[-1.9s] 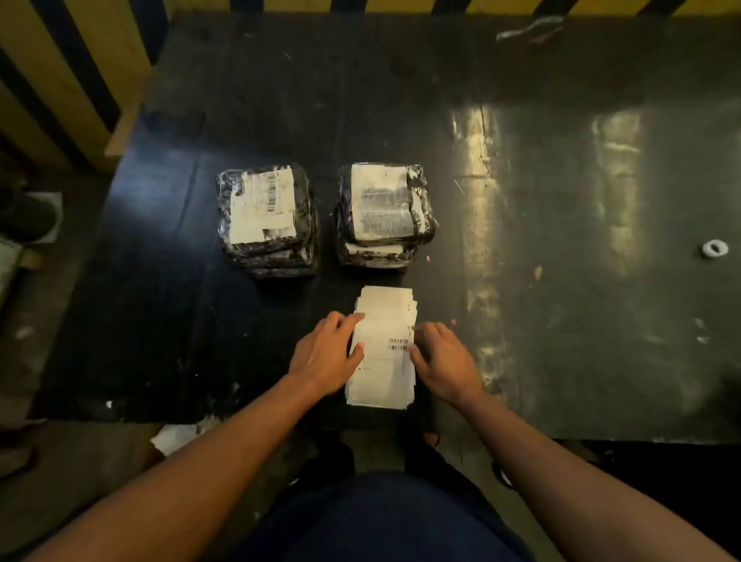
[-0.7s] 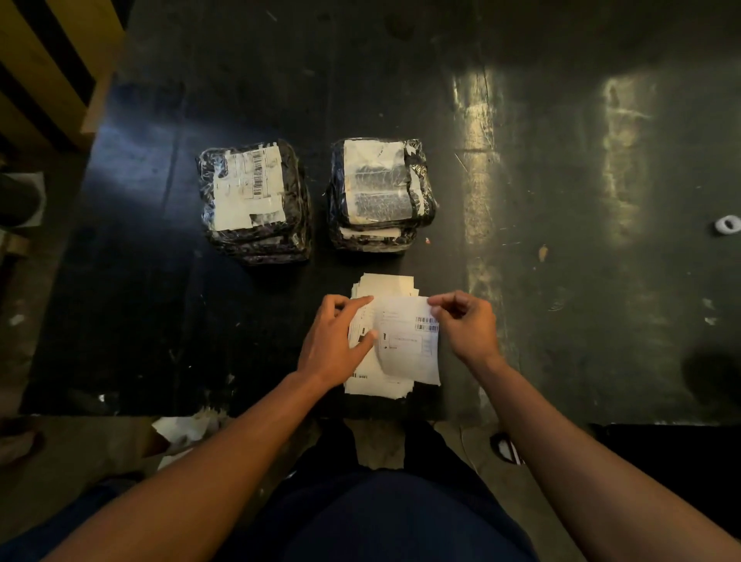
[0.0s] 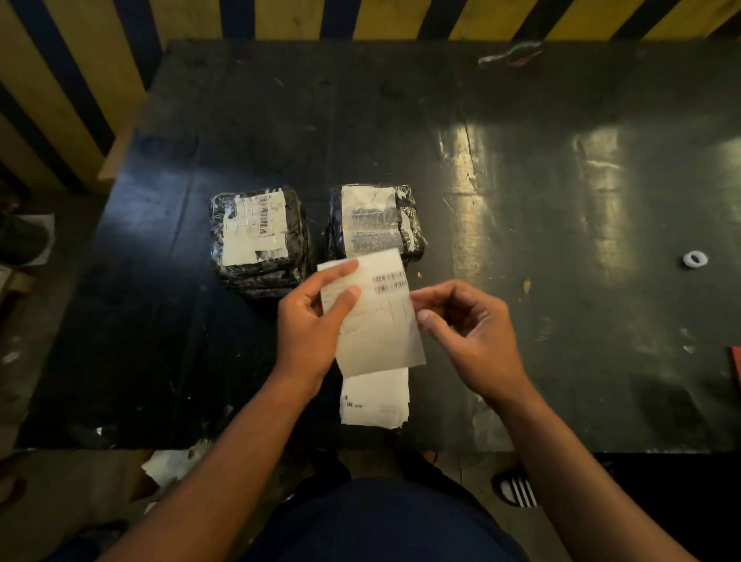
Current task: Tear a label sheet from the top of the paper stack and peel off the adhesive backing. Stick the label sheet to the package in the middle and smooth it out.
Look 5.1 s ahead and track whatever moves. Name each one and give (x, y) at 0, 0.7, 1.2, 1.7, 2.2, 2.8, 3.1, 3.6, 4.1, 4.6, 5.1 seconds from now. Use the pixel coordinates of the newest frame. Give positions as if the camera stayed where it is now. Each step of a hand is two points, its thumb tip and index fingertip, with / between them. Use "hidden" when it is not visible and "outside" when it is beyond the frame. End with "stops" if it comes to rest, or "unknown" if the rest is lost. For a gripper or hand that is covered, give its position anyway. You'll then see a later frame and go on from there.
white printed shipping label: (372, 311) (364, 288) (369, 297) (416, 340) (407, 324) (390, 301) (373, 292) (346, 295) (339, 303) (397, 308) (397, 296)
white label backing paper: hidden hidden hidden (429, 336) (426, 329) (413, 287) (421, 273) (438, 299) (447, 333) (428, 341) (428, 341)
left hand: (355, 292)/(354, 265) (343, 251)/(343, 228) (353, 258)/(357, 244) (420, 329)/(420, 299) (398, 314)/(398, 292) (387, 303)/(384, 277) (360, 301)/(351, 272) (307, 304)/(304, 276) (326, 304)/(324, 273) (379, 324)/(389, 291) (403, 356)/(417, 317)
right hand: (421, 316)/(416, 300) (419, 330)/(416, 309) (420, 326)/(420, 305) (426, 315)/(432, 306) (421, 317)/(428, 311) (408, 301)/(408, 285) (422, 301)/(426, 287) (480, 305)/(483, 289) (457, 336)/(455, 322) (393, 267)/(387, 280) (410, 288)/(407, 272)

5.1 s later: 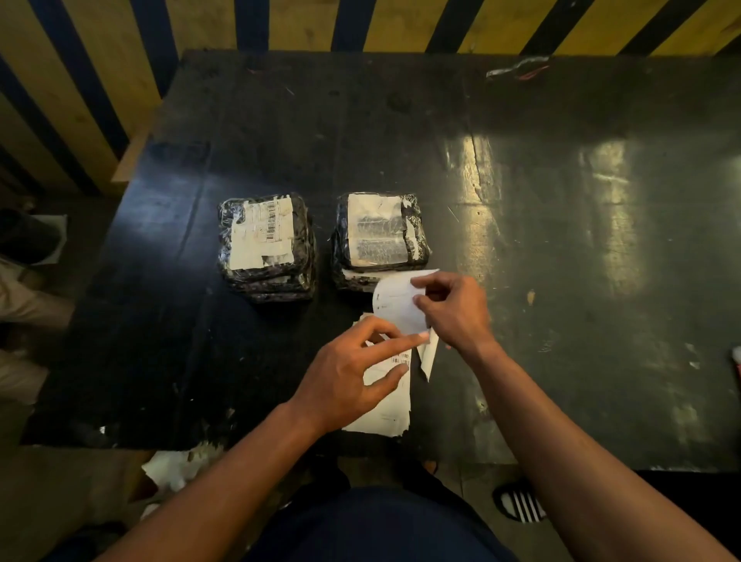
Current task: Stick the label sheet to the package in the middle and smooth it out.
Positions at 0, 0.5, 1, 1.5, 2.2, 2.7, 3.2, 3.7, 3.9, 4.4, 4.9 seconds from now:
white printed shipping label: (401, 304) (390, 300) (388, 296) (388, 253) (387, 220) (382, 225) stops
left hand: (405, 364)/(420, 326) (361, 308)/(362, 281) (357, 296)/(360, 270) (359, 263)/(361, 232) (360, 221)/(358, 195) (358, 226)/(356, 204) (358, 229)/(356, 208) (360, 237)/(368, 218) stops
right hand: (414, 296)/(411, 280) (418, 295)/(415, 280) (420, 292)/(418, 274) (411, 255)/(413, 232) (408, 217)/(409, 198) (402, 221)/(402, 206) (398, 226)/(399, 210) (403, 241)/(393, 219) (384, 225)/(376, 208) (398, 210)/(399, 189) (411, 228)/(409, 212)

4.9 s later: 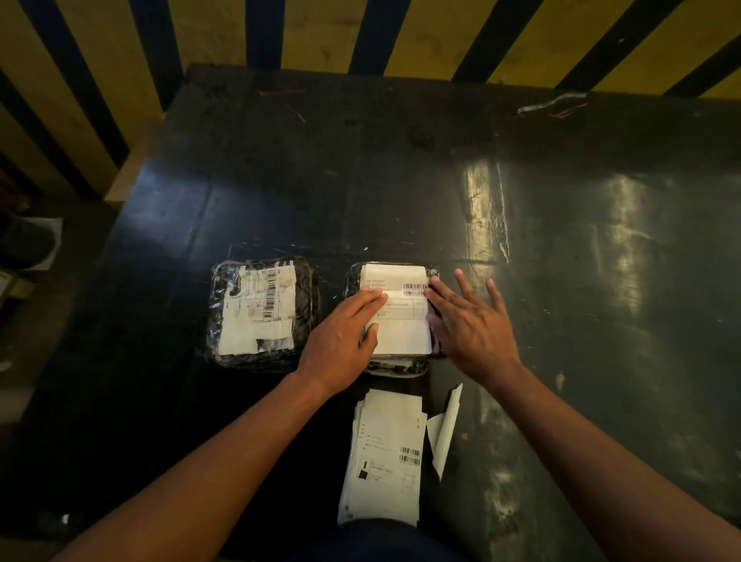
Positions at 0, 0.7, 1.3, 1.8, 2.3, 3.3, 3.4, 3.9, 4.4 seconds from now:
left hand: (374, 324)/(379, 292) (374, 326)/(379, 293) (378, 330)/(380, 294) (379, 329)/(381, 294) (362, 409)/(367, 349) (384, 345)/(391, 296) (370, 339)/(373, 289) (395, 296)/(391, 255) (385, 329)/(369, 276)
right hand: (432, 312)/(430, 287) (411, 350)/(406, 314) (414, 391)/(407, 339) (428, 379)/(426, 332) (413, 373)/(406, 323) (416, 374)/(407, 322) (414, 373)/(406, 322) (411, 373)/(405, 321) (419, 324)/(428, 282)

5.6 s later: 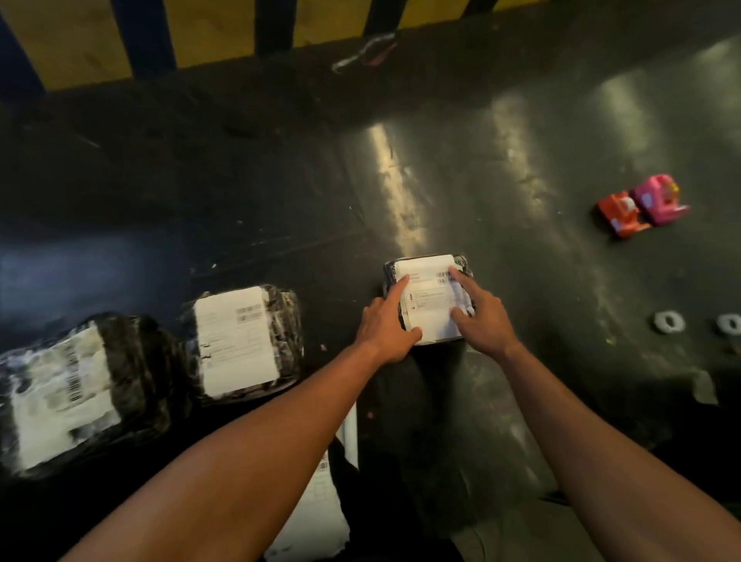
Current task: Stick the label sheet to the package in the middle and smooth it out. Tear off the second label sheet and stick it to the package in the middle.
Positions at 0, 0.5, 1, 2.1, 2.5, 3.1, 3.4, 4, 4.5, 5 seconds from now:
white printed shipping label: (433, 298) (435, 302) (428, 322) stops
black plastic-wrapped package: (431, 299) (431, 303) (427, 322) stops
white shipping label with dark square: (315, 504) (315, 504) (315, 504) (313, 493) (271, 526) outside outside (70, 561) (109, 558) outside
left hand: (418, 333)/(404, 275) (413, 341)/(396, 290) (273, 464)/(272, 435) (278, 521)/(259, 466) (237, 536)/(212, 477) outside/(78, 551) (28, 554)/outside (45, 517)/outside (90, 506)/(67, 435) outside/(163, 516)
right hand: (449, 307)/(448, 267) (455, 312)/(458, 281) (350, 442)/(347, 424) (326, 460)/(328, 452) (293, 503)/(293, 485) outside outside outside outside outside/(201, 556)

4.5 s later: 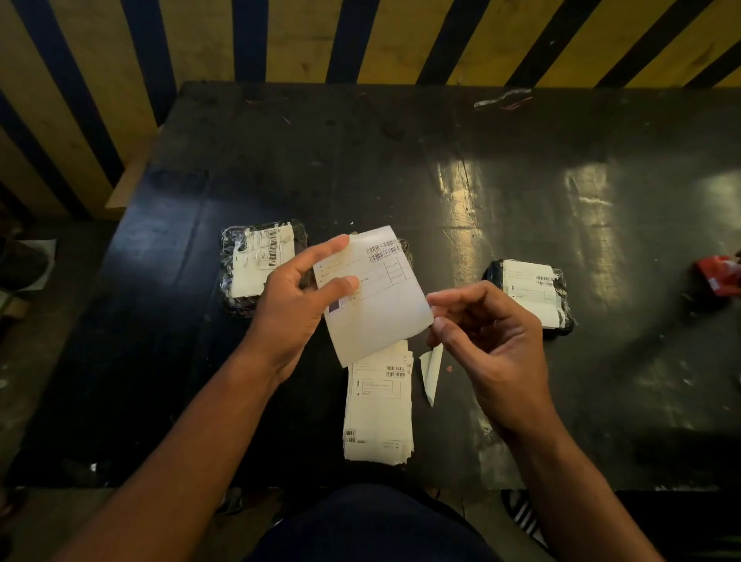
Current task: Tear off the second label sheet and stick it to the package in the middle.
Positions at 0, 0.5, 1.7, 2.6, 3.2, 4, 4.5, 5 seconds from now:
white shipping label with dark square: (372, 295) (412, 331) (377, 311) (340, 328) (374, 340) (395, 364) (396, 328) (389, 297)
white label backing paper: hidden (443, 322) (430, 298) (485, 338) (448, 373) (450, 388) stops
left hand: (352, 277)/(348, 238) (401, 320)/(402, 286) (365, 315)/(363, 294) (306, 335)/(305, 309) (352, 347)/(351, 318) (410, 403)/(415, 355) (364, 335)/(362, 306) (353, 298)/(359, 271)
right hand: (435, 319)/(435, 302) (417, 324)/(423, 309) (427, 329)/(424, 311) (511, 340)/(513, 325) (453, 372)/(449, 355) (411, 331)/(405, 328) (426, 323)/(423, 308) (425, 300)/(423, 276)

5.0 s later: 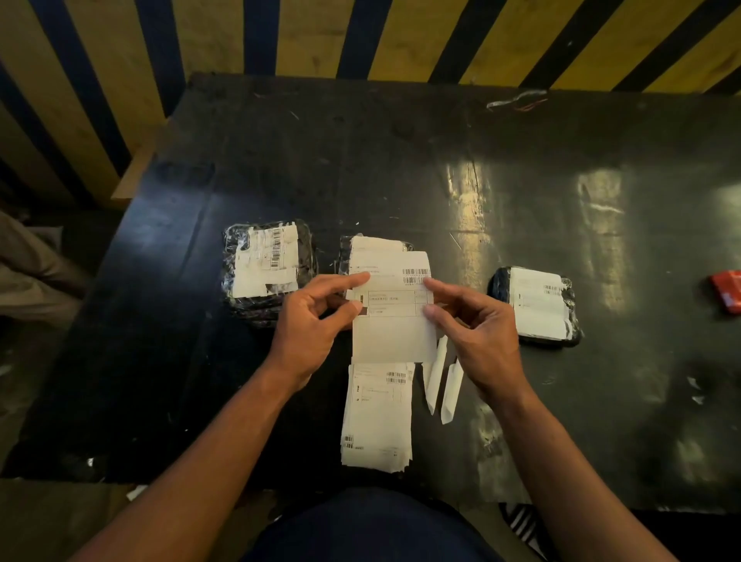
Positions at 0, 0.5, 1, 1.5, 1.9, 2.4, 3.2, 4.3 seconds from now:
white shipping label with dark square: (393, 307) (388, 298) (378, 273) stops
left hand: (356, 306)/(363, 279) (360, 306)/(364, 275) (357, 282)/(362, 255) (357, 277)/(360, 252) (358, 281)/(357, 253) (363, 291)/(366, 265) stops
right hand: (429, 311)/(429, 286) (416, 307)/(416, 287) (398, 283)/(402, 267) (394, 278)/(399, 265) (387, 276)/(394, 261) (386, 288)/(384, 270) (386, 271)/(379, 248) (379, 320)/(375, 289)

